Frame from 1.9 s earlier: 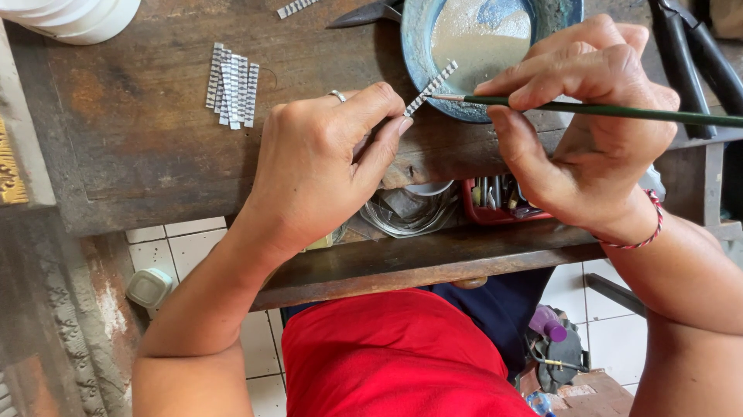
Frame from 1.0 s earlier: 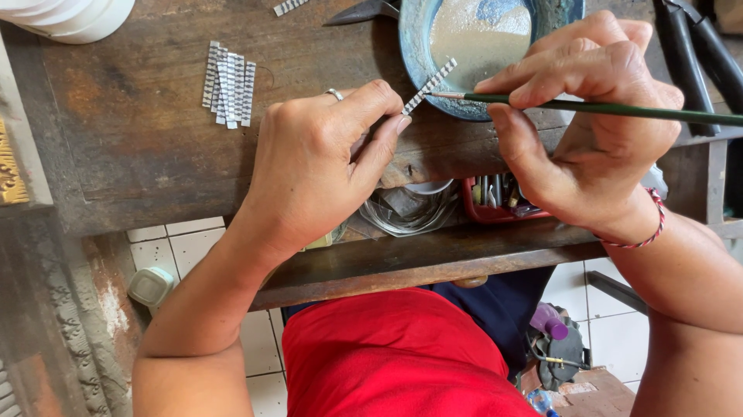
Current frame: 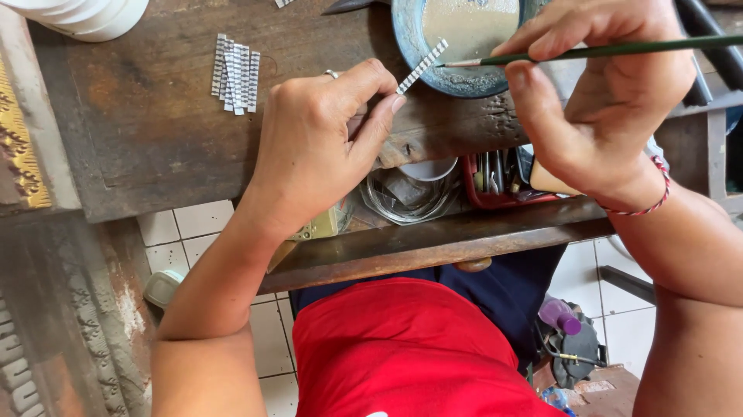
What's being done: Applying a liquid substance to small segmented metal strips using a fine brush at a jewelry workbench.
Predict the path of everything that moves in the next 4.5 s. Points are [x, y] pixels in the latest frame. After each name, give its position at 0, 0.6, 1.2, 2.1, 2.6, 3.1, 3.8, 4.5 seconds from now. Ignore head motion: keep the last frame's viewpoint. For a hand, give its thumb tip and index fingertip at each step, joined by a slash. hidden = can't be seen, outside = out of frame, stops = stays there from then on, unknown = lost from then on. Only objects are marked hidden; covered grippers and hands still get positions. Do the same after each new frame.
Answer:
fine green-handled brush: [592, 52] [586, 73] [583, 73] [583, 75] [582, 75] [584, 75] [584, 77] outside
left hand: [395, 94]/[385, 106] [394, 94]/[385, 106] [394, 93]/[385, 105] [394, 95]/[385, 106] [394, 94]/[385, 106] [395, 94]/[383, 105] [395, 94]/[384, 104] [389, 88]/[385, 92]
right hand: [518, 54]/[560, 46] [493, 65]/[516, 74] [490, 62]/[512, 73] [489, 63]/[511, 74] [488, 63]/[510, 76] [490, 65]/[512, 76] [490, 66]/[513, 77] outside

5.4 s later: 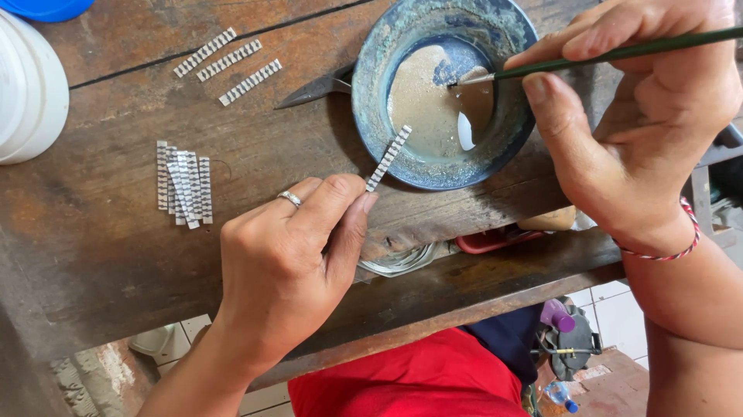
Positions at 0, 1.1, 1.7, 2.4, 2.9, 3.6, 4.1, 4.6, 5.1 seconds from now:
fine green-handled brush: [601, 54] [603, 46] [596, 44] [592, 47] [561, 201] [560, 226] [557, 232] stops
left hand: [362, 194]/[361, 194] [358, 188]/[357, 196] [364, 195]/[359, 198] [360, 194]/[358, 203] [361, 198]/[353, 205] stops
right hand: [539, 65]/[600, 42] [534, 57]/[593, 44] [530, 55]/[579, 43] [538, 52]/[572, 41] [484, 184]/[502, 187] [461, 198]/[482, 208] [453, 199]/[472, 210] stops

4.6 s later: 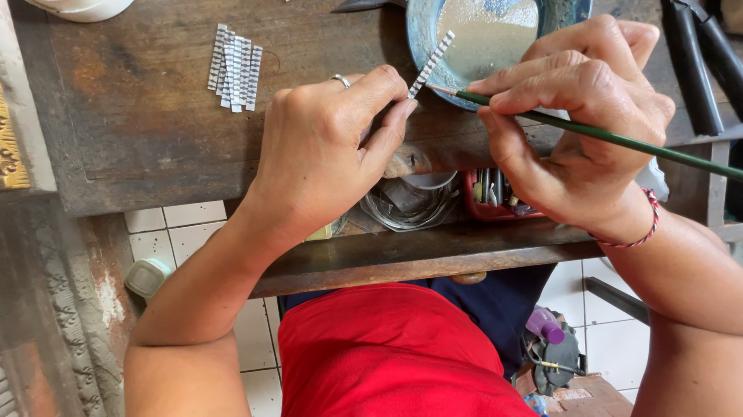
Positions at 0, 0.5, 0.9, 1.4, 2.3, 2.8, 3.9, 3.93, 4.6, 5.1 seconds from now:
fine green-handled brush: [582, 129] [580, 129] [580, 130] [580, 129] [582, 131] [585, 133] [582, 134] [582, 134] [669, 25] outside
right hand: [489, 93]/[504, 109] [489, 94]/[504, 106] [491, 95]/[501, 108] [490, 95]/[503, 108] [494, 97]/[508, 110] [493, 97]/[506, 112] [489, 96]/[501, 112] [489, 97]/[502, 113] [599, 29]/outside outside

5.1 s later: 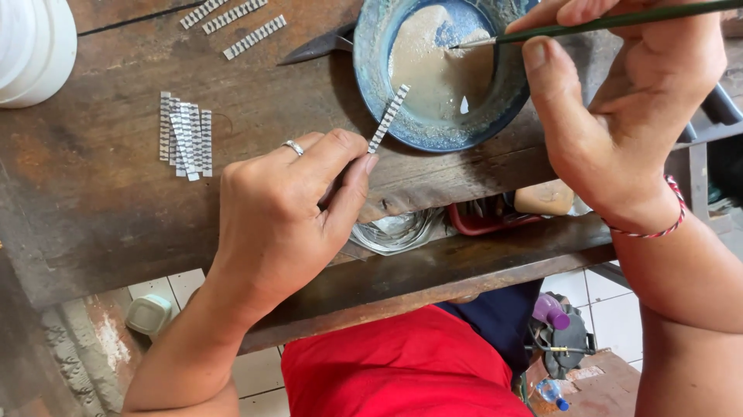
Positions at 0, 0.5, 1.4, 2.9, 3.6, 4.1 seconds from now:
fine green-handled brush: [604, 23] [599, 25] [555, 147] [552, 155] [556, 158] [563, 174]
right hand: [538, 30]/[586, 21] [530, 30]/[574, 25] [464, 132]/[492, 141] [456, 136]/[480, 150] [457, 141]/[484, 154] [467, 149]/[490, 161]

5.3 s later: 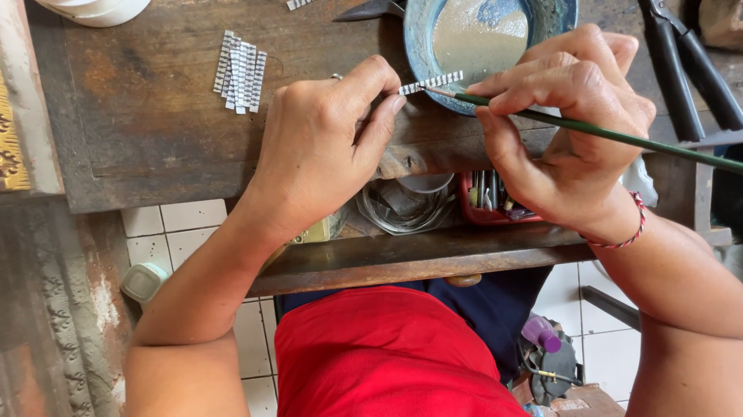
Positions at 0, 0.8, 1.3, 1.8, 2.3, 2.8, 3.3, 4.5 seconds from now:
fine green-handled brush: [579, 126] [576, 125] [575, 125] [605, 91] [620, 90] [610, 97] outside outside
small segmented metal strip: [431, 82] [431, 83] [432, 82] [433, 82] [429, 82] [431, 80] [421, 65] [425, 64]
right hand: [489, 96]/[504, 110] [490, 95]/[507, 108] [492, 96]/[507, 111] [534, 69]/[560, 79] [534, 72]/[560, 78] [518, 78]/[547, 82] outside [592, 3]/outside

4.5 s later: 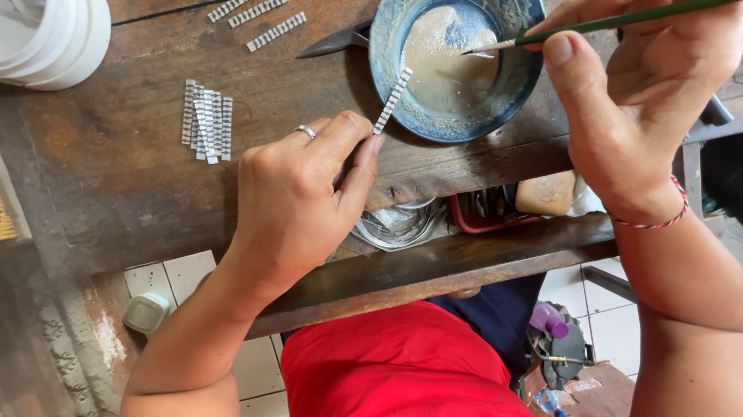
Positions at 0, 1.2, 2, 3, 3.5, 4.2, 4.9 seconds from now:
fine green-handled brush: [609, 22] [546, 174] [541, 178] [542, 179] [541, 179] [551, 174] [575, 130]
right hand: [556, 30]/[629, 3] [459, 140]/[476, 155] [451, 145]/[466, 156] [451, 147]/[465, 158] [451, 150]/[464, 158] [457, 145]/[473, 157] [501, 121]/[553, 111]

